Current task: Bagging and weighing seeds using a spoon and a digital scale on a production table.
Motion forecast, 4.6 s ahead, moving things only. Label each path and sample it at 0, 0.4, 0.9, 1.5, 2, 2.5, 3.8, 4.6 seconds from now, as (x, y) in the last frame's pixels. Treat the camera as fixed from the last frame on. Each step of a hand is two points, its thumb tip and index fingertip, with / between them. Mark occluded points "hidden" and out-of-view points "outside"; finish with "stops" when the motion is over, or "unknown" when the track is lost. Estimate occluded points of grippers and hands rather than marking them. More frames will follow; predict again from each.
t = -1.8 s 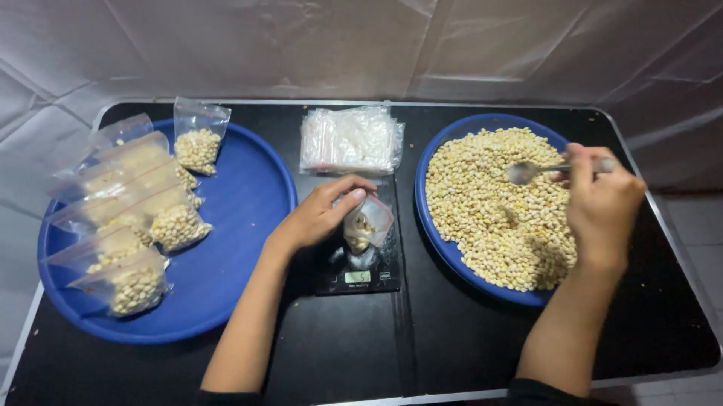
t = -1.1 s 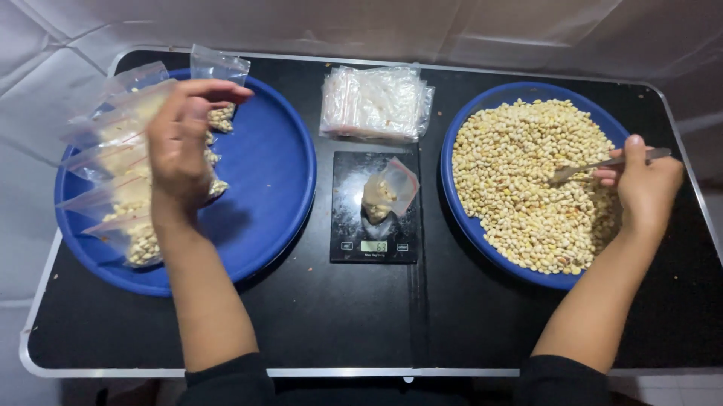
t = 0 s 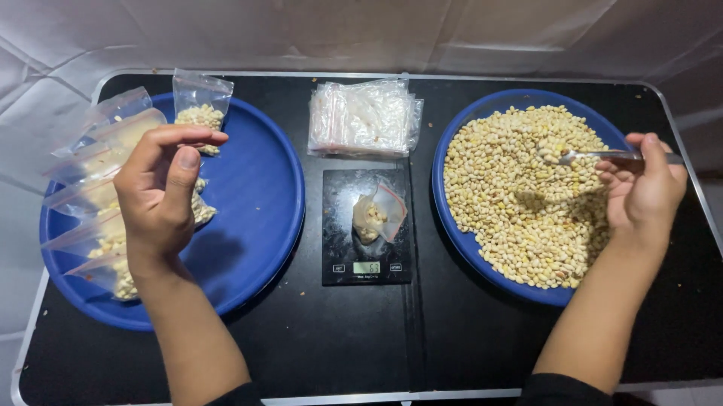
metal spoon: (604, 155) (549, 152) (461, 181) (428, 206) (422, 225) (572, 142) (560, 150) (427, 197)
left hand: (193, 148)/(210, 135) (203, 150)/(217, 139) (208, 146)/(222, 138) (234, 157)/(243, 141) (390, 250)/(400, 187) (386, 231)/(390, 179) (390, 240)/(392, 180) (389, 241)/(382, 187)
right hand: (647, 138)/(628, 142) (589, 127)/(579, 123) (498, 148)/(488, 142) (445, 187)/(440, 178) (427, 216)/(424, 204) (593, 122)/(583, 134) (606, 124)/(577, 141) (448, 176)/(432, 196)

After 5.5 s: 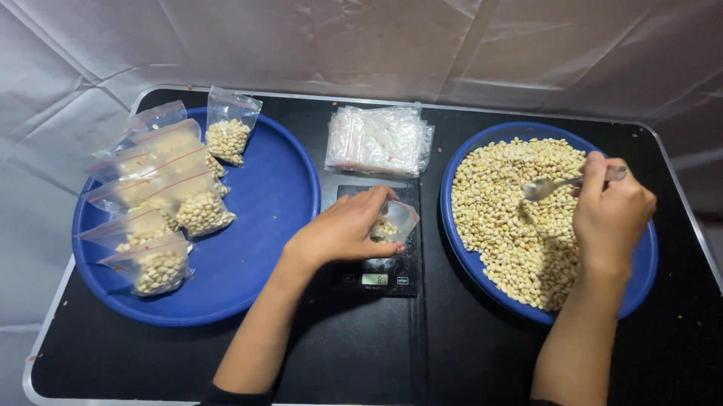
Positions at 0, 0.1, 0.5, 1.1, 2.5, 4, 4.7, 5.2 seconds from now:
metal spoon: (573, 182) (574, 186) (552, 187) (570, 187) (454, 206) (580, 196) (551, 198) (562, 188)
left hand: (401, 252)/(391, 210) (400, 252)/(390, 211) (399, 252)/(389, 210) (400, 253)/(390, 208) (395, 256)/(393, 202) (400, 229)/(398, 193) (384, 210)/(389, 182) (384, 205)/(389, 182)
right hand: (598, 155)/(588, 173) (597, 158)/(592, 182) (570, 162)/(549, 180) (616, 156)/(581, 178) (480, 176)/(458, 199) (611, 164)/(592, 184) (575, 169)/(552, 188) (599, 156)/(571, 180)

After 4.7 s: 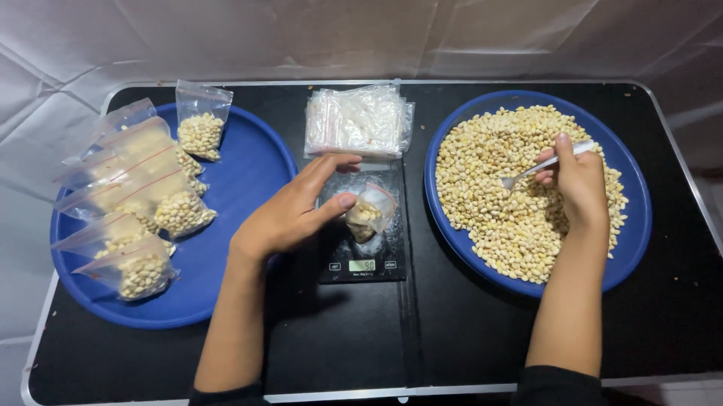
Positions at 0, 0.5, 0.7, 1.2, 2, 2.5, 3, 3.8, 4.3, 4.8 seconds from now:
metal spoon: (539, 167) (548, 156) (520, 150) (432, 183) (529, 152) (546, 160) (547, 160) (490, 163) (435, 182) (434, 185)
right hand: (562, 134)/(539, 157) (585, 119)/(556, 146) (562, 115)/(531, 140) (458, 154)/(436, 177) (583, 120)/(545, 142) (572, 130)/(557, 150) (577, 127)/(553, 150) (535, 118)/(502, 147) (464, 147)/(439, 173) (460, 155)/(437, 179)

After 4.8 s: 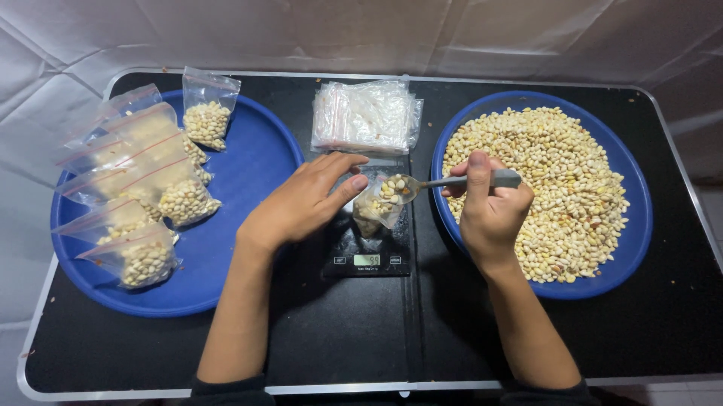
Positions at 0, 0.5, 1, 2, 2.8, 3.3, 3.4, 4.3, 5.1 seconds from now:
metal spoon: (447, 182) (458, 177) (570, 155) (541, 197) (546, 211) stops
left hand: (364, 180)/(370, 165) (365, 178)/(369, 164) (364, 180)/(368, 164) (359, 191)/(393, 168) (363, 168)/(371, 144) (353, 181)/(366, 152) (349, 185)/(365, 158) (368, 200)/(361, 192) (357, 195)/(351, 190)
right hand: (476, 153)/(450, 176) (493, 144)/(462, 171) (635, 125)/(589, 146) (551, 152)/(569, 142) (392, 231)/(389, 224) (422, 199)/(415, 186) (414, 199)/(410, 182) (378, 201)/(378, 188) (394, 194)/(393, 173)

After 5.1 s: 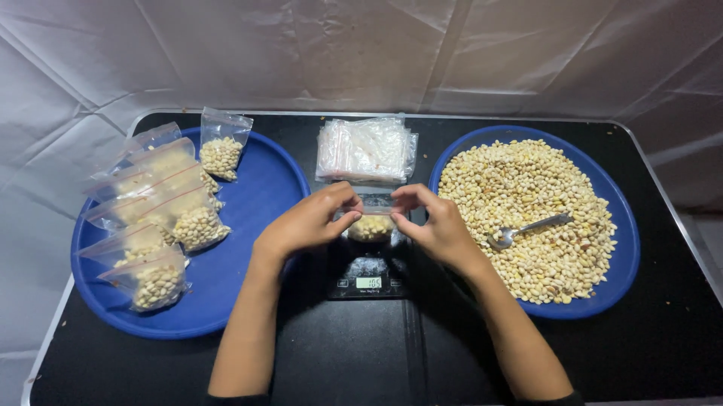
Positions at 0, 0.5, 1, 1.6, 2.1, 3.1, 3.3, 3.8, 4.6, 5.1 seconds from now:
small zip bag of seeds: (372, 222) (374, 226) (378, 227) (376, 227) (373, 226) (352, 226) (288, 228) (203, 243) (202, 249) (202, 249)
left hand: (359, 220)/(353, 216) (377, 226)/(366, 218) (382, 227)/(369, 220) (376, 226)/(362, 220) (362, 227)/(352, 222) (335, 216)/(332, 212) (260, 217)/(262, 223) (169, 237)/(166, 236) (337, 160)/(326, 153) (329, 151)/(321, 137)
right hand: (393, 219)/(392, 200) (390, 221)/(389, 201) (387, 224)/(387, 203) (388, 222)/(389, 204) (391, 221)/(394, 205) (431, 198)/(438, 180) (459, 185)/(463, 175) (550, 162)/(553, 159) (570, 180)/(568, 183) (563, 183)/(560, 184)

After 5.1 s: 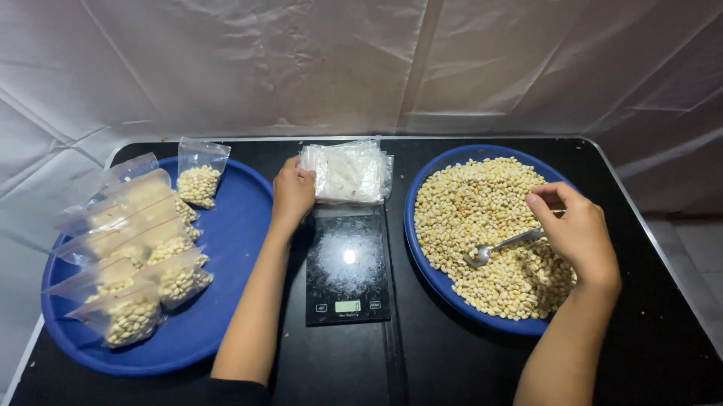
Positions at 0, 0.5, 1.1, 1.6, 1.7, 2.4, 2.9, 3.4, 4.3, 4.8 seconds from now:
empty clear zip bag: (342, 173) (336, 164) (351, 163) (363, 158) (353, 158) (369, 163) (377, 162) (376, 194) (362, 183) (353, 177)
left hand: (310, 173)/(301, 159) (330, 168)/(333, 169) (365, 197)/(362, 195) (371, 187)/(370, 187) (373, 185)/(373, 190) (360, 177)/(356, 187) (377, 194)/(372, 203) (338, 182)/(343, 180) (333, 178)/(331, 175) (322, 168)/(315, 171)
right hand: (531, 198)/(530, 199) (492, 200)/(490, 195) (367, 195)/(368, 182) (379, 181)/(378, 176) (370, 182)/(374, 170) (395, 172)/(391, 174) (394, 166)/(394, 165) (391, 193)/(399, 166) (420, 178)/(400, 162) (400, 179)/(399, 182)

